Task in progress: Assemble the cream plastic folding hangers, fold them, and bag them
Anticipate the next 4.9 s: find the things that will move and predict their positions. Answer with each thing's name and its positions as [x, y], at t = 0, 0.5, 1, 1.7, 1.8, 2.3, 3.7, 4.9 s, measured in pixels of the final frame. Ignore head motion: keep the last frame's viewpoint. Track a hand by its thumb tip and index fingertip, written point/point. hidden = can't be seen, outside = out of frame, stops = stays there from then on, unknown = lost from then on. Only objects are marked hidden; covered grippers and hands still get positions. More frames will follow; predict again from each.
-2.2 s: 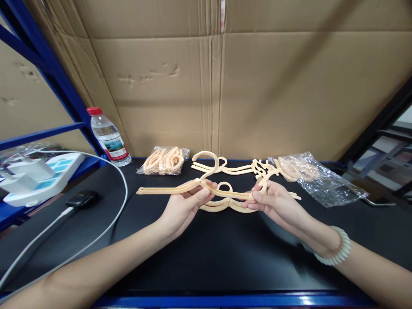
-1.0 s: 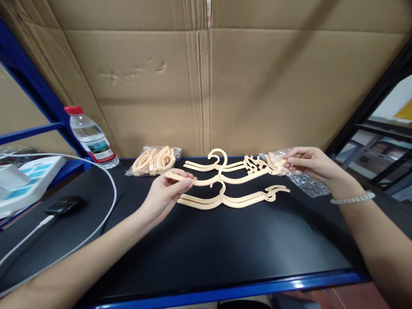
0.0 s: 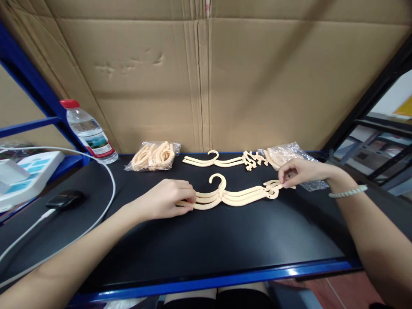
left hand: [190, 204]/[191, 206] [190, 205]/[192, 206] [210, 211]/[213, 197] [211, 202]/[214, 194] [211, 201]/[213, 192] [204, 197]/[209, 189] [201, 198]/[208, 189] [197, 194]/[203, 189]
right hand: [283, 187]/[283, 186] [281, 186]/[282, 185] [275, 184]/[276, 181] [257, 202]/[251, 190] [255, 200]/[251, 189] [253, 195]/[250, 185] [285, 156]/[282, 161] [285, 159]/[279, 161]

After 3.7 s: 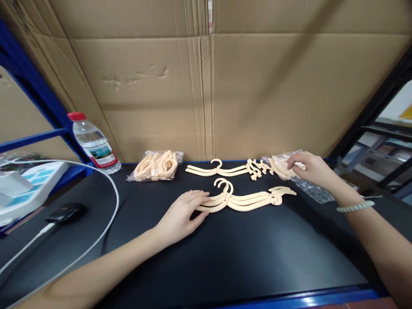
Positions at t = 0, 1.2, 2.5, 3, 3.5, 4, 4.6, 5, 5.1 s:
left hand: [206, 211]/[213, 201] [202, 207]/[209, 200] [201, 199]/[204, 193] [200, 197]/[204, 192] [197, 194]/[200, 187] [196, 189]/[199, 181] [202, 175]/[206, 171] [203, 176]/[206, 174] [203, 175]/[206, 174]
right hand: [294, 165]/[290, 170] [292, 167]/[287, 170] [293, 167]/[285, 170] [300, 169]/[282, 168] [285, 168]/[279, 170] [280, 170]/[273, 171] [283, 170]/[271, 171] [277, 168]/[270, 170] [277, 168]/[270, 171]

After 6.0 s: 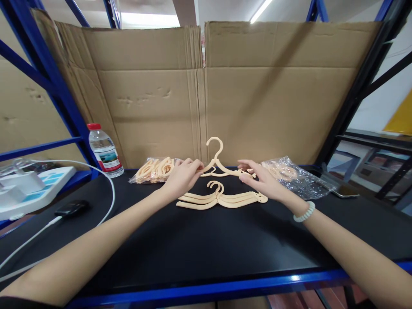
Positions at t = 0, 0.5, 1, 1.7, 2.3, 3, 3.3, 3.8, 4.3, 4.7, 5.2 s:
cream plastic folding hanger: [215, 161] [226, 156] [204, 175] [201, 175] [198, 175] [201, 180] stops
small cream hanger arm extension: hidden hidden hidden [255, 171] [253, 164] [243, 179] [243, 180] [242, 181] [241, 181] [242, 171] [241, 170]
left hand: [201, 171]/[201, 172] [205, 172]/[200, 167] [212, 183]/[213, 181] [210, 180]/[211, 179] [206, 180]/[208, 176] [209, 183]/[209, 180] stops
right hand: [241, 176]/[237, 164] [237, 177]/[232, 182] [254, 166]/[253, 173] [253, 173]/[256, 176] [241, 175]/[244, 177] [240, 184]/[249, 184] [239, 184]/[247, 185] [240, 187]/[248, 188] [240, 186]/[248, 188] [237, 186]/[245, 187] [234, 187]/[242, 186]

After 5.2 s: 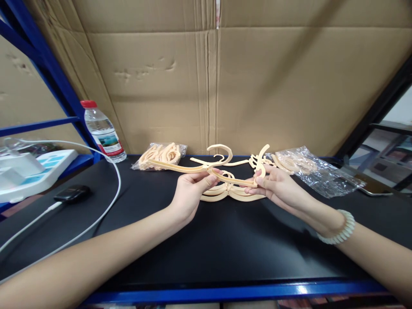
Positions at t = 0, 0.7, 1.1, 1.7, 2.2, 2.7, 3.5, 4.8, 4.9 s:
cream plastic folding hanger: [211, 170] [207, 165] [203, 163] [221, 163] [230, 191] [227, 195] [228, 195] [227, 198] [227, 198]
small cream hanger arm extension: [261, 159] [273, 156] [280, 159] [288, 166] [293, 186] [287, 191] stops
left hand: [220, 176]/[219, 172] [216, 169]/[215, 167] [214, 167]/[213, 166] [208, 161]/[204, 159] [200, 204]/[199, 196] [197, 207]/[196, 205] [197, 201]/[201, 197] [191, 186]/[195, 182] [192, 184]/[195, 179]
right hand: [251, 179]/[260, 178] [256, 170]/[263, 172] [265, 161]/[266, 166] [292, 165]/[285, 165] [296, 186]/[297, 186] [290, 191]/[292, 191] [288, 186]/[288, 185] [284, 153]/[286, 157] [283, 153]/[286, 157]

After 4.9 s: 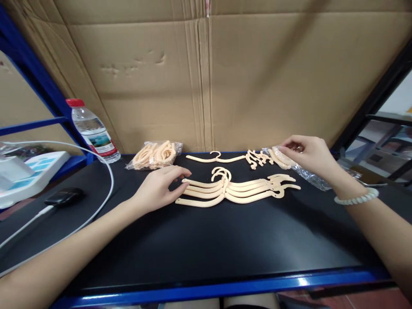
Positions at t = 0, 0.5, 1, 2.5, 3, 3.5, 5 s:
cream plastic folding hanger: [216, 159] [216, 159] [215, 159] [213, 158] [215, 147] [217, 148] [220, 157]
small cream hanger arm extension: hidden hidden hidden [258, 142] [261, 137] [268, 144] [271, 162]
left hand: [187, 182]/[190, 177] [192, 170]/[196, 165] [198, 163]/[201, 158] [202, 161]/[200, 159] [195, 152]/[198, 152] [196, 161]/[199, 158] [201, 170]/[203, 168]
right hand: [279, 147]/[282, 151] [265, 151]/[274, 155] [267, 148]/[264, 150] [257, 143]/[259, 146] [262, 140]/[259, 144] [264, 153]/[268, 155] [264, 164]/[273, 167]

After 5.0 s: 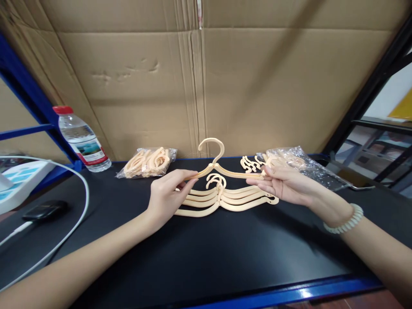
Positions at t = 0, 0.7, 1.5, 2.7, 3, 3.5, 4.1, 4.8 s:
cream plastic folding hanger: [214, 165] [217, 168] [216, 163] [183, 180] [181, 180] [198, 174] [221, 214] [219, 207]
small cream hanger arm extension: [266, 169] [271, 161] [283, 158] [266, 179] [260, 175] [272, 176] [287, 193] [285, 199]
left hand: [195, 179]/[197, 176] [197, 180]/[200, 178] [199, 180]/[201, 174] [219, 188]/[217, 188] [216, 187]/[215, 188] [196, 171]/[196, 170] [185, 222]/[179, 215] [185, 220]/[181, 219]
right hand: [259, 171]/[268, 174] [260, 168]/[271, 171] [265, 164]/[277, 168] [243, 188]/[249, 190] [264, 166]/[262, 172] [277, 179]/[270, 175] [290, 189]/[287, 192] [289, 195]/[287, 196]

